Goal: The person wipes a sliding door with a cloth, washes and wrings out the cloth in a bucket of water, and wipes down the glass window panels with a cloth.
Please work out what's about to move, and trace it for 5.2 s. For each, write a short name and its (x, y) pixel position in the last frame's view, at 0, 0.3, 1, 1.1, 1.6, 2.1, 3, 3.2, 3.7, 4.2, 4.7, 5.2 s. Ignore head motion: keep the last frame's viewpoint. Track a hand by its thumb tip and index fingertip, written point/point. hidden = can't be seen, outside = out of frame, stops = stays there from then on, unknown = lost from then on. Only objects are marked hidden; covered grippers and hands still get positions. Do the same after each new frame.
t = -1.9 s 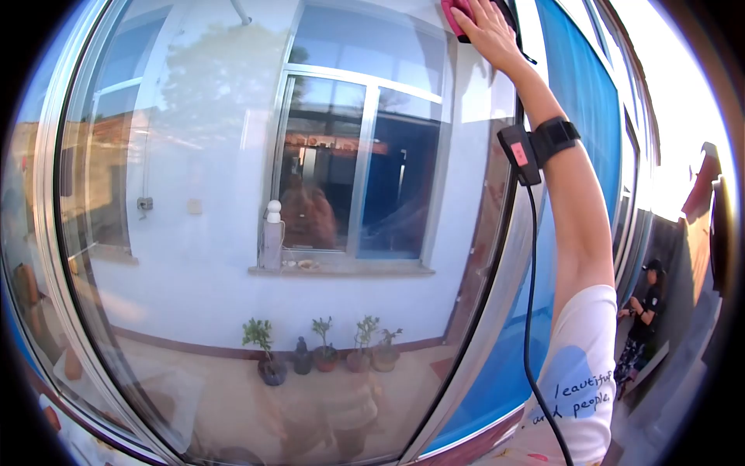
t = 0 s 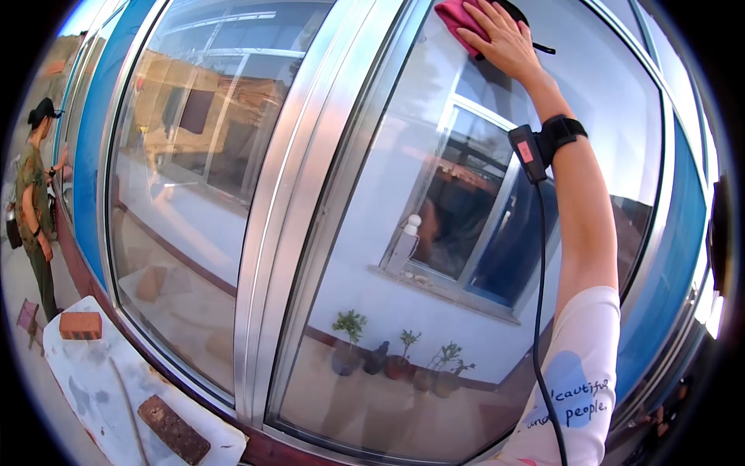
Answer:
pink cloth with black trim: hidden hidden (426, 29) (407, 48) (338, 367) (495, 183) (527, 275) (468, 392) (599, 265) (574, 339) (614, 285) (641, 214)

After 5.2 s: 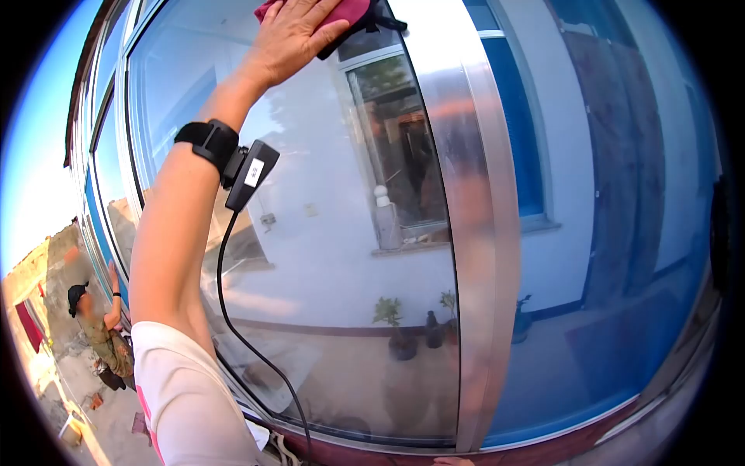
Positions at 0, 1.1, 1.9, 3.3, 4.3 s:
pink cloth with black trim: (322, 14) (389, 75) outside (411, 394) (423, 430)
left hand: (336, 11)/outside (445, 167)/(454, 105) outside (406, 403)/(432, 393) (408, 433)/(435, 436)
right hand: outside/(437, 458) outside (458, 464)/(459, 460) outside outside

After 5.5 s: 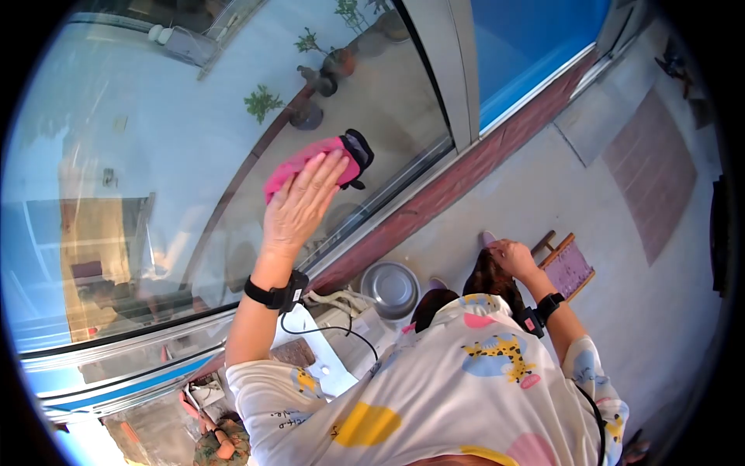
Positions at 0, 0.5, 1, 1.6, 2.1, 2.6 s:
pink cloth with black trim: (318, 167) (233, 179) (313, 214) (214, 286) (279, 277) (378, 179)
left hand: (313, 175)/(313, 142) (294, 192)/(280, 165) (302, 226)/(304, 206) (235, 281)/(211, 301) (300, 258)/(276, 272) (370, 200)/(392, 179)
right hand: (493, 250)/(491, 246) (455, 274)/(455, 268) (475, 274)/(472, 269) (457, 286)/(455, 281) (456, 301)/(455, 297) (484, 289)/(482, 284)

